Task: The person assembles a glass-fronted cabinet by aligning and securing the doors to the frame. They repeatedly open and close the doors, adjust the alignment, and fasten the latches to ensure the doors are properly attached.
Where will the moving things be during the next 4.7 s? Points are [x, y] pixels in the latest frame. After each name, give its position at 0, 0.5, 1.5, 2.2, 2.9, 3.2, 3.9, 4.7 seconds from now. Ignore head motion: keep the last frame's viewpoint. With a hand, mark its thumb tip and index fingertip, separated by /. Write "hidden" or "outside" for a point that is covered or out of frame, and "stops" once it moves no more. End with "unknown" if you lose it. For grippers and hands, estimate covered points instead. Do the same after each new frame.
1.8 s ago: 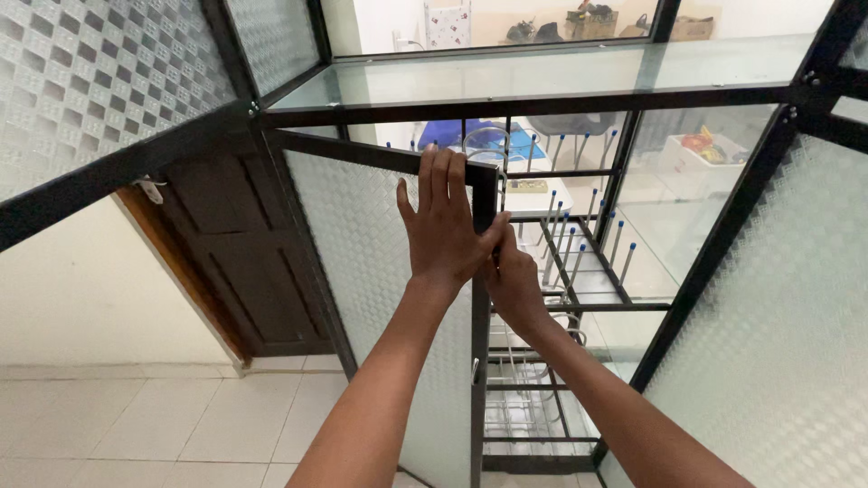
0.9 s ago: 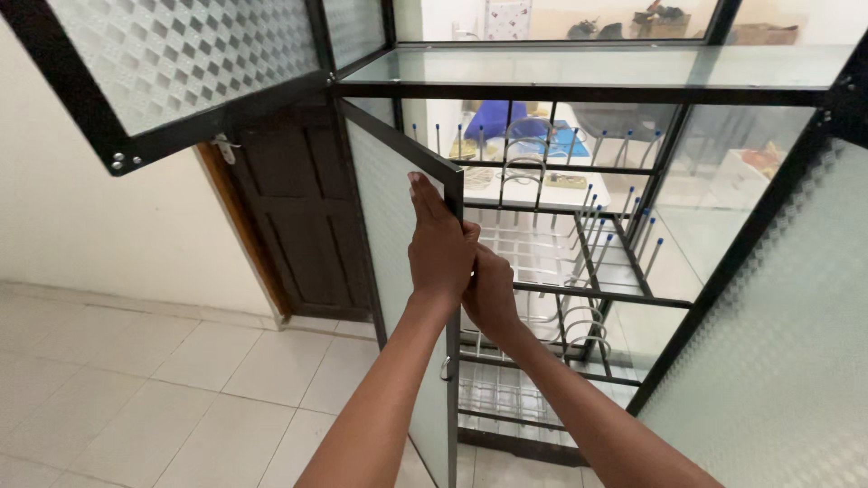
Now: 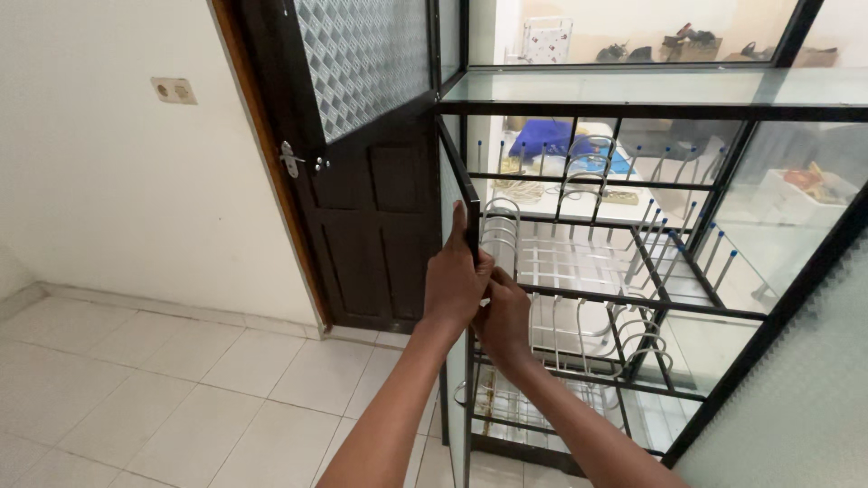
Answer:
medium frosted glass door with black frame: [458, 319] [446, 319] [433, 317] [428, 331] [413, 312] stops
left hand: [488, 257]/[453, 201] [433, 247]/[424, 214] [376, 247]/[384, 253] [367, 237]/[373, 246] [476, 349]/[469, 302] [582, 384]/[564, 338] outside outside
right hand: [471, 299]/[466, 287] [426, 294]/[434, 280] [376, 300]/[382, 293] [368, 304]/[376, 300] [601, 340]/[624, 327] [734, 405]/[734, 366] outside outside

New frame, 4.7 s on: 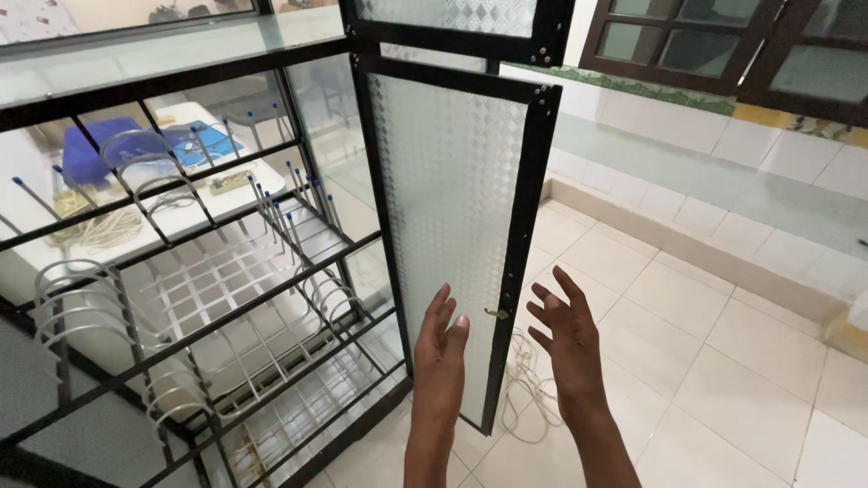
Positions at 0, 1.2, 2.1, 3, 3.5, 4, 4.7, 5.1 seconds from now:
tall frosted glass door with black frame: hidden [491, 114] [491, 114] [491, 114] [491, 114] [490, 86] [555, 43] [549, 46]
left hand: [461, 317]/[445, 286] [593, 204]/[565, 195] [524, 172]/[504, 174] [488, 202]/[467, 222] [483, 202]/[462, 222] [499, 181]/[474, 201] [486, 131]/[452, 147] [471, 139]/[453, 144]
right hand: [550, 295]/[555, 271] [631, 187]/[616, 177] [538, 160]/[518, 165] [407, 224]/[410, 220] [399, 219]/[408, 227] [409, 182]/[403, 185] [457, 201]/[458, 202] [467, 201]/[462, 203]

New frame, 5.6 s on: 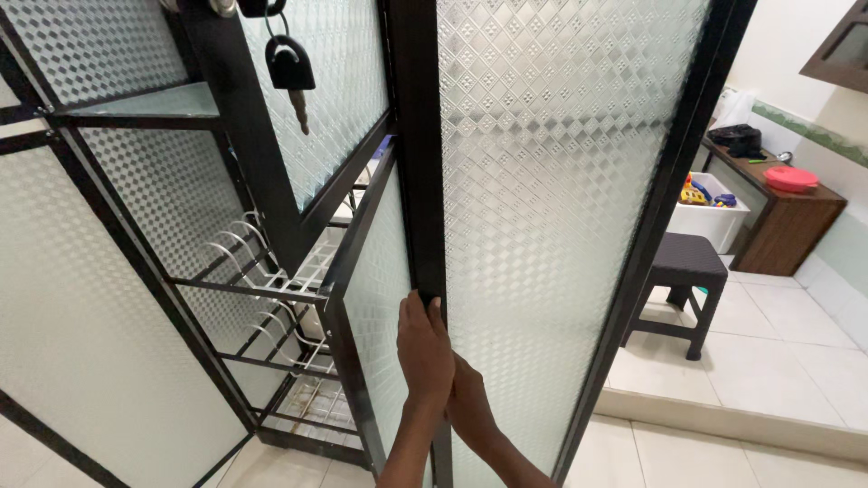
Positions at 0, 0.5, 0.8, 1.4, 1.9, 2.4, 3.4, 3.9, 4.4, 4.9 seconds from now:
tall frosted glass door with black frame: [542, 224] [548, 248] [555, 269] [623, 292] [727, 306] outside outside outside outside outside
left hand: [435, 297]/[421, 291] [451, 318]/[436, 312] [470, 345]/[461, 335] [526, 400]/[515, 391] [594, 431]/[600, 451] [720, 463]/[726, 483] outside outside/[849, 408] outside outside
right hand: [435, 371]/[429, 365] [455, 386]/[442, 375] [476, 405]/[466, 407] [500, 314]/[566, 236] [603, 378]/[683, 280] [785, 429]/outside outside outside outside outside

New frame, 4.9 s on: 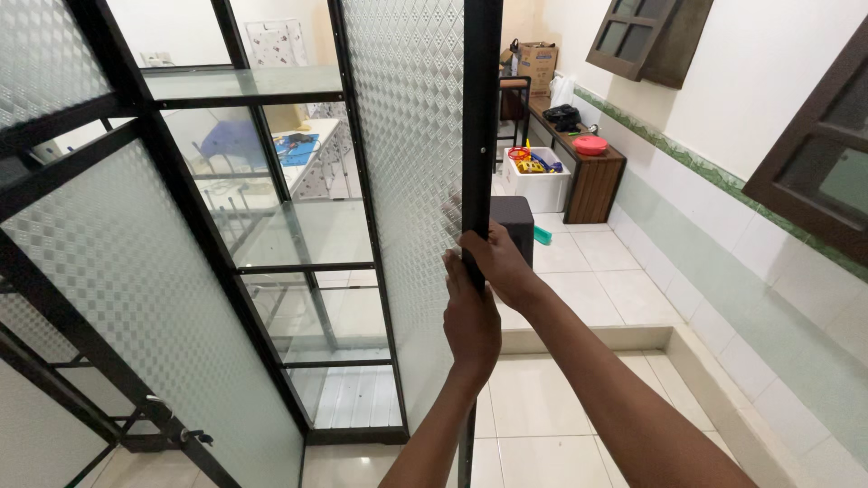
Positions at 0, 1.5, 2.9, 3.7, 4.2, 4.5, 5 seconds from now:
tall frosted glass door with black frame: [420, 217] outside stops
left hand: [482, 282]/[445, 254] [162, 327]/[108, 293] outside outside outside outside outside
right hand: [461, 238]/[462, 240] [227, 317]/[210, 292] outside outside outside outside outside

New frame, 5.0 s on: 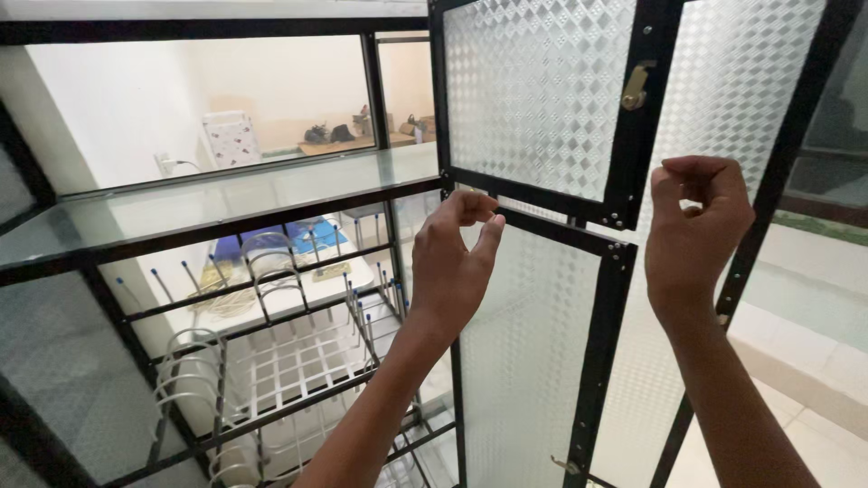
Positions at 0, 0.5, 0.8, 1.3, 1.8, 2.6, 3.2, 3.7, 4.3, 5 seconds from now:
small frosted glass door with lock: [549, 95] [556, 81] [553, 76] [523, 77] [390, 98] [369, 90] [497, 89] [541, 93] [505, 84] [505, 84]
bunch of black-headed keys: hidden hidden hidden [588, 137] [391, 124] [326, 132] [567, 113] hidden hidden hidden
left hand: [501, 217]/[491, 206] [647, 175]/[601, 137] [666, 176]/[603, 127] [574, 182]/[540, 135] [370, 194]/[365, 172] [316, 195]/[318, 189] [562, 193]/[531, 170] [470, 172]/[412, 135] [321, 204]/[244, 143] unknown
right hand: [660, 171]/[667, 174] [693, 92]/[677, 74] [665, 96]/[643, 87] [583, 104]/[572, 115] [369, 121]/[388, 142] [312, 127]/[338, 152] [548, 120]/[551, 91] [613, 118]/[663, 67] [513, 143]/[583, 84] outside

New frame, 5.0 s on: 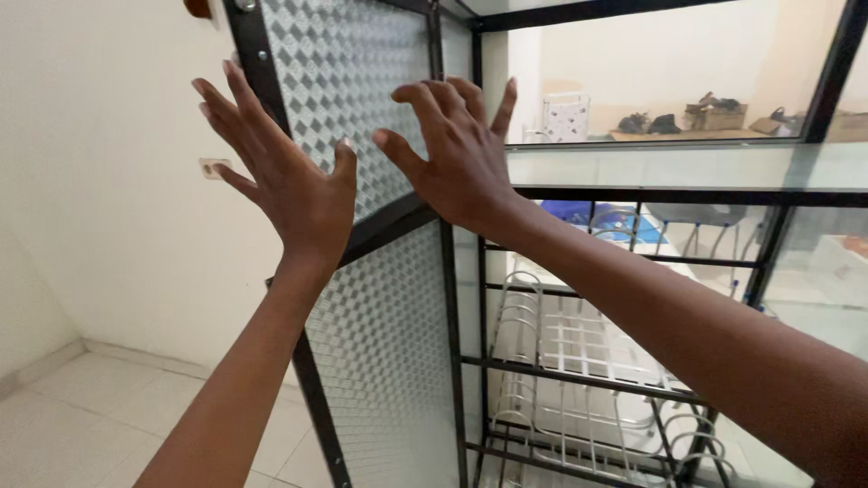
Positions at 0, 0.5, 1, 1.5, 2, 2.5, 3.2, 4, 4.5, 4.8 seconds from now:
small frosted glass door with knob: [353, 108] [426, 102] [510, 106] [565, 97] [545, 91] [533, 95] [520, 91] [519, 96] [531, 93] [515, 94]
left hand: [346, 142]/[232, 83] [400, 168]/[379, 120] [557, 188]/[502, 108] [714, 157]/[668, 70] [748, 135]/[707, 73] [755, 132]/[728, 71] [770, 122]/[730, 71] [746, 116]/[704, 75] [744, 120]/[704, 77] [716, 139]/[692, 83]
right hand: [378, 139]/[402, 99] [328, 90]/outside [527, 95]/outside [692, 64]/[708, 14] [725, 65]/[715, 53] [737, 64]/[722, 55] [739, 59]/[721, 51] [719, 68]/[701, 71] [718, 68]/[701, 69] [707, 68]/[693, 68]

